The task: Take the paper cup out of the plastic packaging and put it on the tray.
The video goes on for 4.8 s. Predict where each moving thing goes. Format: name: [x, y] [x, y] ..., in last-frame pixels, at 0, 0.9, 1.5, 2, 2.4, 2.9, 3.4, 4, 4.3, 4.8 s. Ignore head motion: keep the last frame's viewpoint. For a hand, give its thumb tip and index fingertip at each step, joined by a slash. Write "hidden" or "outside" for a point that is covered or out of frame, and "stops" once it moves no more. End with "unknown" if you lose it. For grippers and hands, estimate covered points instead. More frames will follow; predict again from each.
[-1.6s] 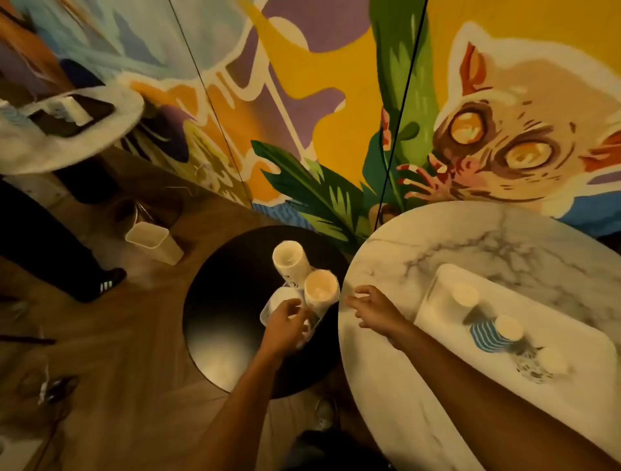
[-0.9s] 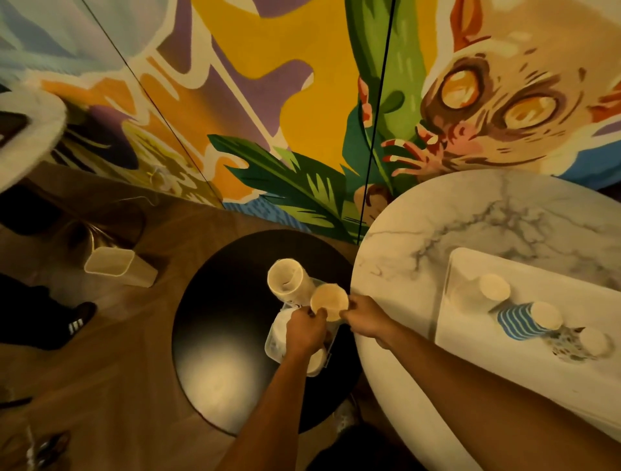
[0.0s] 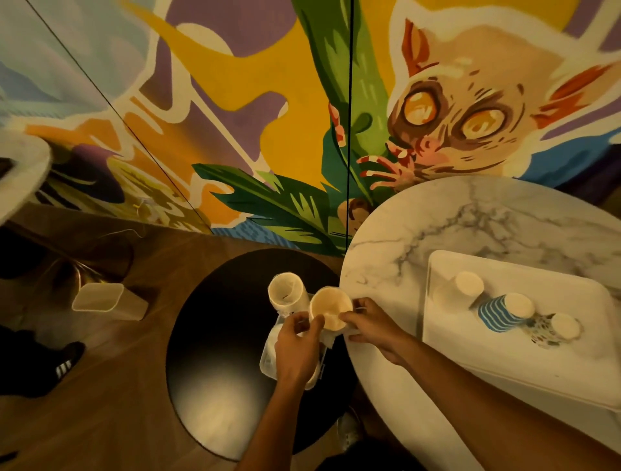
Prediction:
stack of plain white paper cups: [331, 310] [472, 364] [562, 424] [567, 429] [572, 433] [565, 430] [580, 436] [572, 416] [552, 390] [477, 369]
plain clear plastic bag: [330, 320] [471, 376] [562, 433] [566, 426] [575, 450] [571, 457] [578, 470] outside [572, 470] [555, 446]
left hand: [319, 314]/[309, 310] [459, 364]/[439, 349] [572, 459]/[540, 384] [574, 469]/[527, 386] [570, 468]/[541, 395] [564, 466]/[522, 394] outside/[551, 385] outside/[576, 386] [612, 438]/[556, 371] [508, 392]/[447, 343]
right hand: [340, 314]/[345, 304] [451, 396]/[464, 331] [553, 465]/[538, 387] outside/[565, 380] outside/[559, 388] outside/[553, 398] outside/[557, 401] [558, 464]/[541, 387] [551, 446]/[543, 386] [548, 435]/[547, 404]

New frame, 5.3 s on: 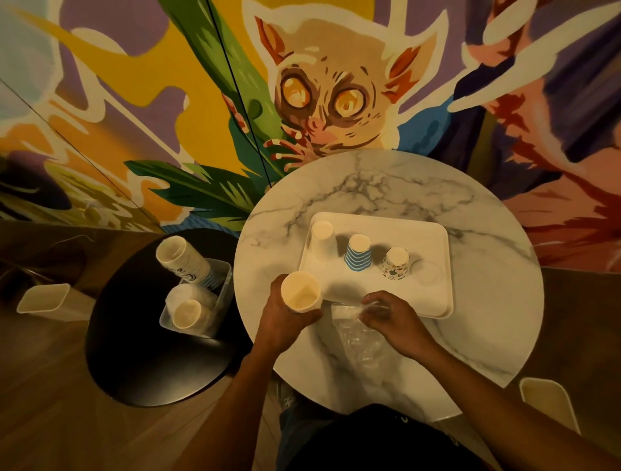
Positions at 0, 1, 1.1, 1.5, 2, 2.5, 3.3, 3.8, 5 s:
plain clear plastic bag: [363, 340] [398, 240] [372, 233] [317, 227] [231, 205] [210, 213] [130, 263] [118, 314] [141, 321]
left hand: [325, 314]/[291, 275] [350, 296]/[359, 287] [339, 291]/[349, 280] [287, 288]/[299, 279] [218, 263]/[220, 252] [159, 274]/[170, 268] [73, 278]/[81, 264] [80, 329]/[85, 325] [151, 274]/[144, 253]
right hand: [360, 320]/[362, 306] [457, 177]/[452, 181] [448, 186]/[421, 195] [342, 204]/[334, 200] [246, 192]/[252, 193] [234, 171]/[238, 168] [144, 208]/[146, 202] [123, 270]/[120, 266] [153, 257]/[181, 238]

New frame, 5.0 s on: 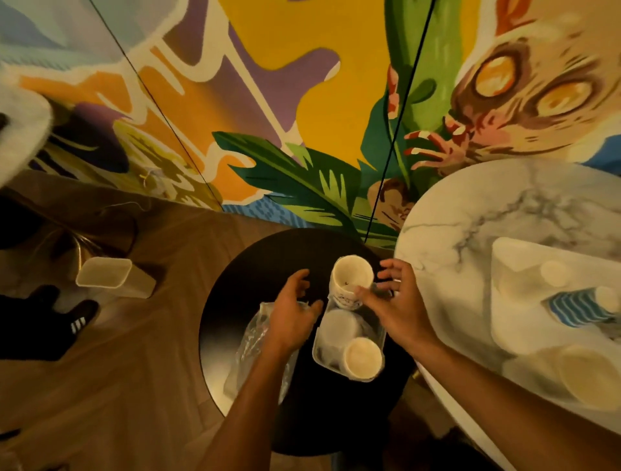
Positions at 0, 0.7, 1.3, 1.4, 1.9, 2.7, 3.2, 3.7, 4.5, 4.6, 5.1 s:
stack of blue-striped paper cups: [350, 282] [351, 265] [452, 218] [520, 215] outside outside outside outside outside outside outside
printed clear plastic sleeve: [347, 293] [348, 277] [450, 231] [511, 233] outside outside outside outside outside outside outside
left hand: [323, 303]/[306, 271] [370, 291]/[350, 248] [548, 267]/[465, 191] outside/[552, 184] outside outside outside outside outside outside outside
right hand: [351, 290]/[377, 266] [362, 291]/[369, 248] [481, 295]/[509, 212] [554, 314]/[568, 217] outside outside outside outside outside outside outside

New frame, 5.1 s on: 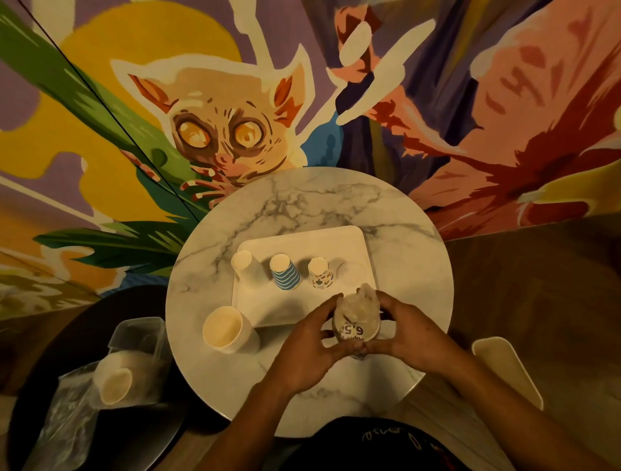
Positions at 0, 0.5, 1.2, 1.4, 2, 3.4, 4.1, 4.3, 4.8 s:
stack of blue-striped paper cups: [356, 321] [357, 320] [359, 321] [358, 323] [359, 325] [318, 283] [317, 276] [316, 274] [307, 278]
printed clear plastic sleeve: [356, 319] [358, 323] [361, 333] [359, 336] [359, 341] [337, 311] [336, 300] [337, 300] [332, 303]
left hand: [362, 344]/[344, 295] [361, 351]/[346, 312] [363, 348]/[349, 302] [359, 354]/[347, 307] [366, 360]/[351, 305] [330, 299]/[317, 271] [317, 270]/[307, 250] [315, 266]/[307, 249] [298, 253]/[301, 243]
right hand: [355, 352]/[357, 289] [354, 357]/[359, 309] [354, 353]/[359, 300] [353, 354]/[359, 305] [355, 364]/[362, 306] [329, 330]/[328, 304] [349, 341]/[351, 317] [352, 340]/[357, 321] [369, 318]/[364, 327]

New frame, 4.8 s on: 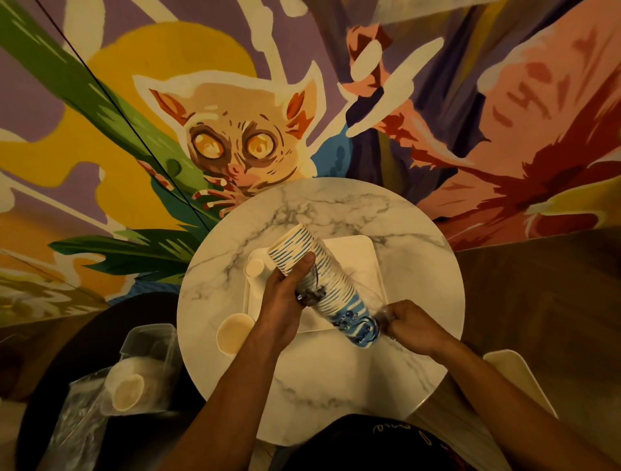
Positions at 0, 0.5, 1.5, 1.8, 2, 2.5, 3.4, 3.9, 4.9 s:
stack of blue-striped paper cups: [323, 286] [332, 285] [322, 278] [319, 278] [315, 269] [317, 264] [300, 277] [296, 290] [284, 275]
printed clear plastic sleeve: [346, 311] [348, 312] [348, 310] [346, 317] [348, 317] [351, 317] [359, 319] [349, 329] [352, 327]
left hand: [315, 261]/[316, 251] [334, 263]/[331, 253] [314, 263]/[312, 246] [331, 274]/[324, 255] [333, 278]/[319, 253] [337, 285]/[324, 256] [332, 303]/[313, 272] [328, 317]/[308, 285] [321, 308]/[294, 274]
right hand: [382, 327]/[378, 335] [337, 330]/[333, 296] [370, 346]/[363, 323] [348, 334]/[344, 325] [350, 327]/[348, 323] [354, 335]/[349, 321] [358, 327]/[353, 315] [337, 336]/[337, 301] [354, 326]/[342, 314]

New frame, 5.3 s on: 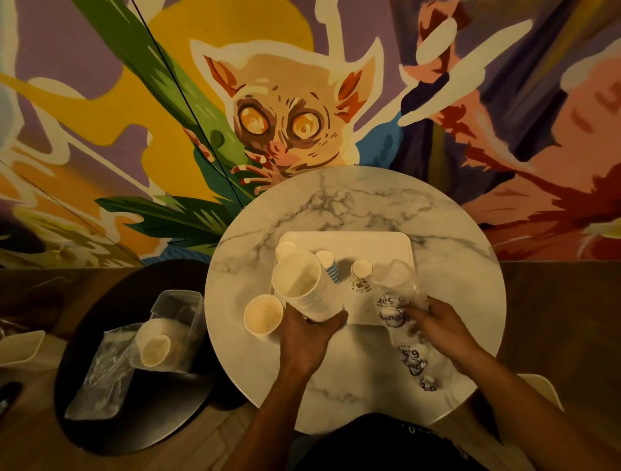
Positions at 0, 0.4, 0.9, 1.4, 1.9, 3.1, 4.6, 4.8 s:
stack of blue-striped paper cups: [307, 286] [319, 309] [321, 315] [324, 327] stops
printed clear plastic sleeve: [406, 325] [404, 327] [394, 310] [382, 252] [265, 211] [24, 310] [88, 350] [88, 350]
left hand: [349, 316]/[318, 287] [346, 337]/[311, 305] [346, 348]/[314, 314] [311, 374]/[308, 361] [264, 284]/[264, 258] outside [134, 350]/[140, 355] [150, 350]/[148, 352]
right hand: [404, 303]/[400, 304] [405, 306]/[400, 307] [394, 288]/[389, 290] [381, 228]/[370, 234] [263, 188]/[256, 188] [72, 223]/[74, 225] [163, 337]/[175, 330] [165, 349]/[179, 339]

